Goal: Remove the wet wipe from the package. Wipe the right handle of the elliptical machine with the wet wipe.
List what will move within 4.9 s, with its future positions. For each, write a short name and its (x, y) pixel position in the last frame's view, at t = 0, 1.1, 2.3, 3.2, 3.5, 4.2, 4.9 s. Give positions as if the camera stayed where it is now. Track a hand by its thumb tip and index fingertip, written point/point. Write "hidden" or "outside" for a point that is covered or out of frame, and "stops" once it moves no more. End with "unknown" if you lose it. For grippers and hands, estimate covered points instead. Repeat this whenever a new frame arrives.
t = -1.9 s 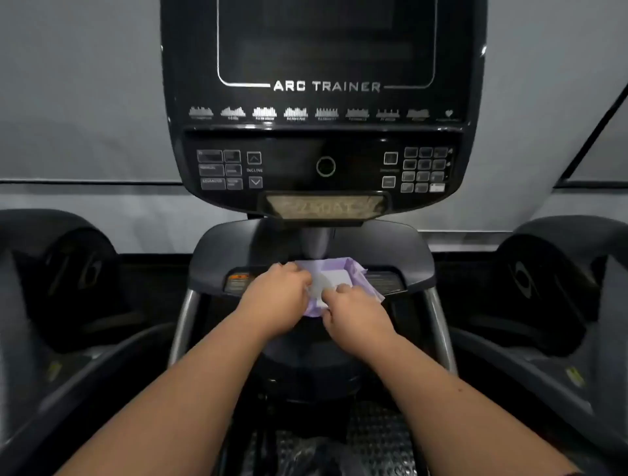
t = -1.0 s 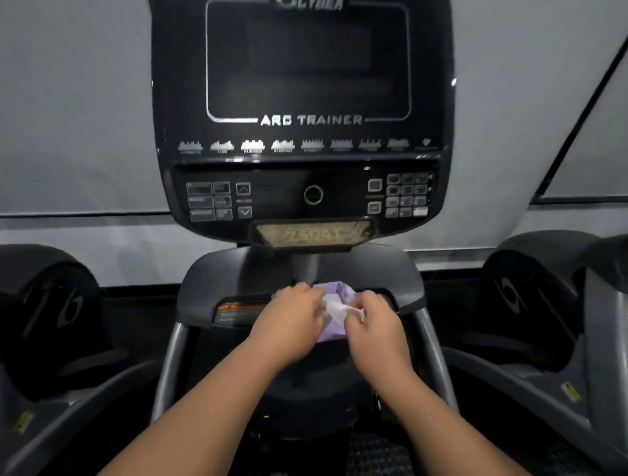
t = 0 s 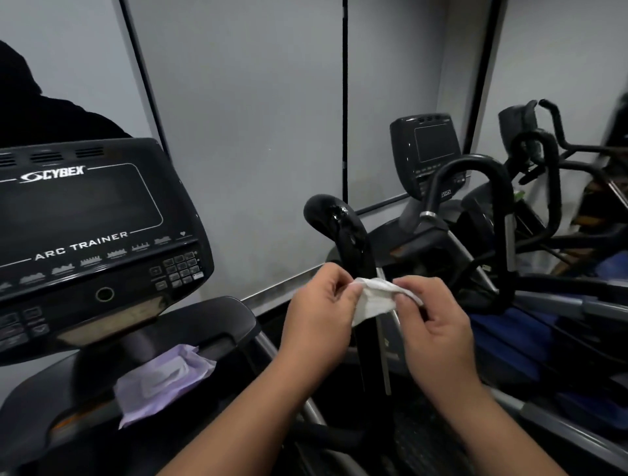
white wet wipe: (378, 297) (354, 305) (410, 357) (408, 354) (398, 337) (397, 316) (422, 317)
left hand: (357, 280)/(353, 291) (373, 357)/(379, 322) (441, 390)/(455, 379) (430, 375)/(426, 346) (422, 369)/(423, 365) (432, 373)/(424, 351) (444, 390)/(430, 364)
right hand: (399, 294)/(390, 285) (386, 305)/(377, 297) (449, 341)/(442, 334) (439, 340)/(432, 333) (429, 325)/(426, 329) (434, 299)/(426, 305) (449, 290)/(440, 293)

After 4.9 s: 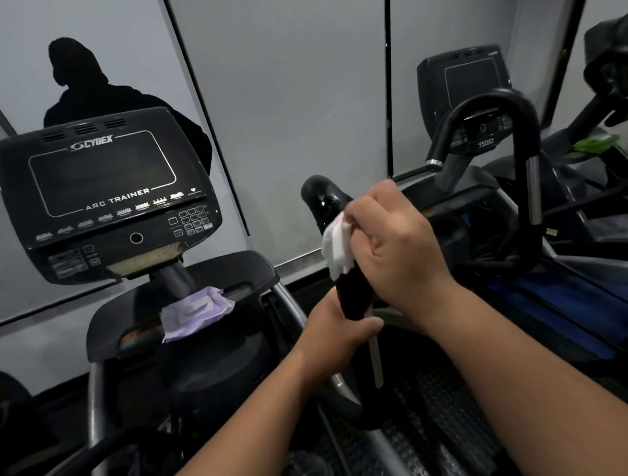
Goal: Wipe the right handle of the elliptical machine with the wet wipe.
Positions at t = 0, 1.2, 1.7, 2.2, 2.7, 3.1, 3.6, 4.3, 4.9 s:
white wet wipe: (337, 245) (308, 219) (310, 220) (311, 221) (313, 222) (332, 236) (330, 207) (311, 215) (294, 200)
left hand: (378, 320)/(372, 298) (369, 300)/(366, 273) (368, 304)/(361, 283) (371, 308)/(364, 300) (375, 310)/(368, 281) (373, 309)/(366, 289) (368, 307)/(365, 283) (371, 308)/(365, 280) (372, 308)/(367, 277)
right hand: (364, 220)/(356, 224) (328, 189)/(326, 202) (316, 244)/(321, 250) (311, 258)/(321, 264) (337, 204)/(336, 212) (360, 227)/(353, 231) (357, 201)/(345, 199) (343, 204)/(335, 209) (314, 183)/(310, 186)

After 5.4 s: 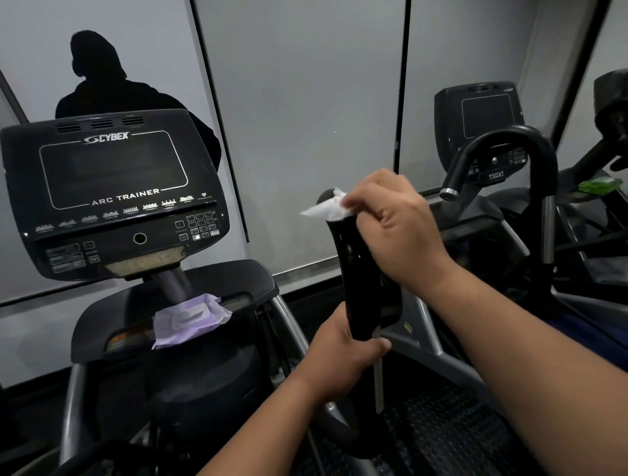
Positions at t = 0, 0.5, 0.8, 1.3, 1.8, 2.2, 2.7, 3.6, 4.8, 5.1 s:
white wet wipe: (330, 208) (339, 200) (332, 205) (369, 205) (356, 198) (354, 186) (343, 183) (350, 190) (337, 187) (342, 186)
left hand: (386, 341)/(380, 311) (386, 340)/(379, 308) (335, 328)/(346, 311) (361, 192)/(362, 187) (335, 183)/(342, 188) (334, 196)/(342, 198) (320, 193)/(334, 193) (319, 184)/(339, 188) (308, 190)/(328, 187) (313, 188)/(335, 185)
right hand: (369, 210)/(348, 209) (363, 201)/(353, 199) (357, 200)/(345, 196) (382, 194)/(380, 181) (394, 232)/(385, 248) (394, 224)/(374, 242) stops

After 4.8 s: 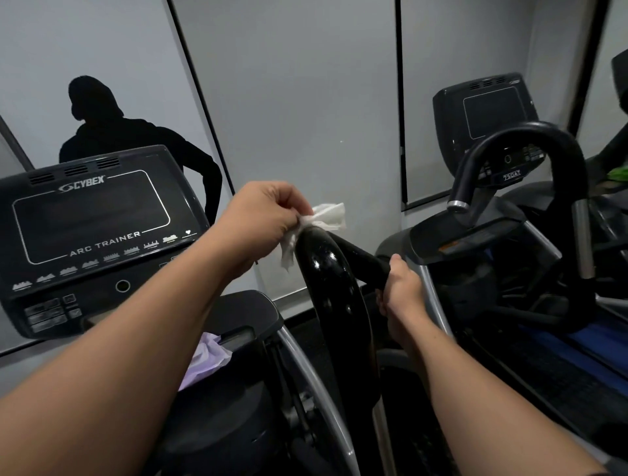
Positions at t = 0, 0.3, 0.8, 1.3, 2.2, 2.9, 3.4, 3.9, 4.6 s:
white wet wipe: (318, 220) (323, 219) (326, 227) (319, 226) (287, 246) (287, 252) (288, 260) (335, 228) (332, 226)
left hand: (285, 227)/(308, 222) (290, 225)/(314, 220) (296, 232)/(317, 229) (290, 239)/(311, 231) (329, 267)/(311, 258) (321, 270)/(306, 265) (331, 257)/(333, 262) (327, 273)/(334, 271) (295, 245)/(309, 233)
right hand: (393, 253)/(374, 273) (393, 254)/(376, 277) (392, 258)/(377, 280) (391, 259)/(378, 278) (392, 257)/(376, 275) (393, 256)/(378, 272) (376, 257)/(369, 249) (324, 245)/(324, 246) (338, 247)/(334, 229)

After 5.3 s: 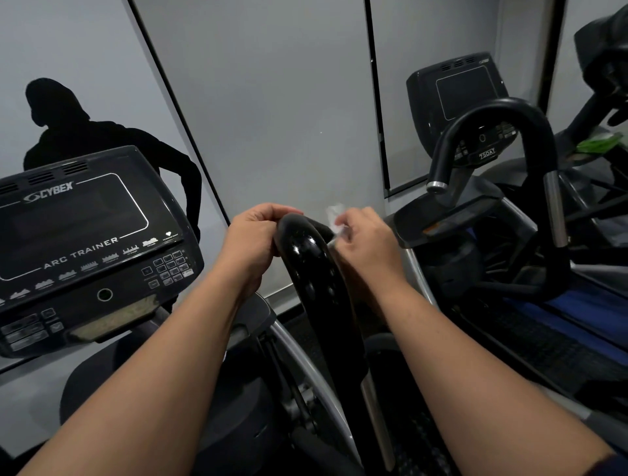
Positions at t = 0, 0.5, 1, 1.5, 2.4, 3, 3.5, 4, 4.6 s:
white wet wipe: (338, 222) (322, 210) (348, 240) (294, 200) (348, 220) (346, 225) (332, 243) (349, 260) (374, 259)
right hand: (343, 230)/(337, 223) (330, 226)/(325, 225) (359, 231)/(350, 227) (313, 209)/(304, 211) (348, 240)/(348, 238) (334, 249)/(335, 243) (327, 265)/(324, 256) (350, 280)/(339, 272) (373, 270)/(368, 277)

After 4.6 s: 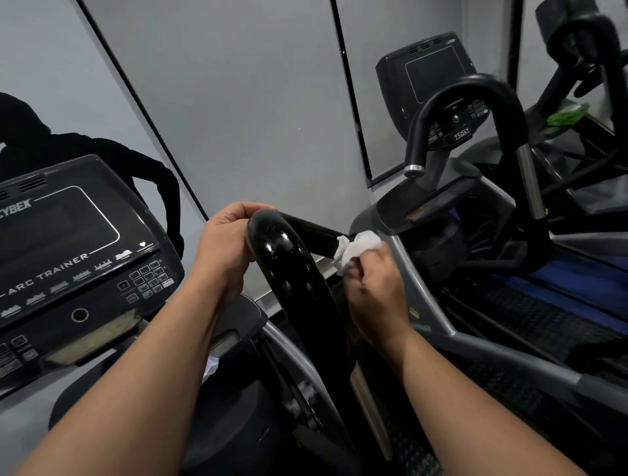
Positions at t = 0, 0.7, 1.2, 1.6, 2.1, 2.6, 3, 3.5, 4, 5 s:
white wet wipe: (355, 249) (359, 242) (355, 248) (356, 245) (346, 247) (340, 231) (358, 253) (349, 244) (341, 235) (333, 250)
right hand: (355, 261)/(351, 268) (360, 236)/(353, 258) (357, 239)/(341, 254) (351, 238)/(343, 261) (360, 229)/(341, 240) (337, 215)/(329, 238) (303, 204)/(314, 231) (286, 187)/(300, 233) (343, 232)/(330, 238) (308, 258)/(299, 261)

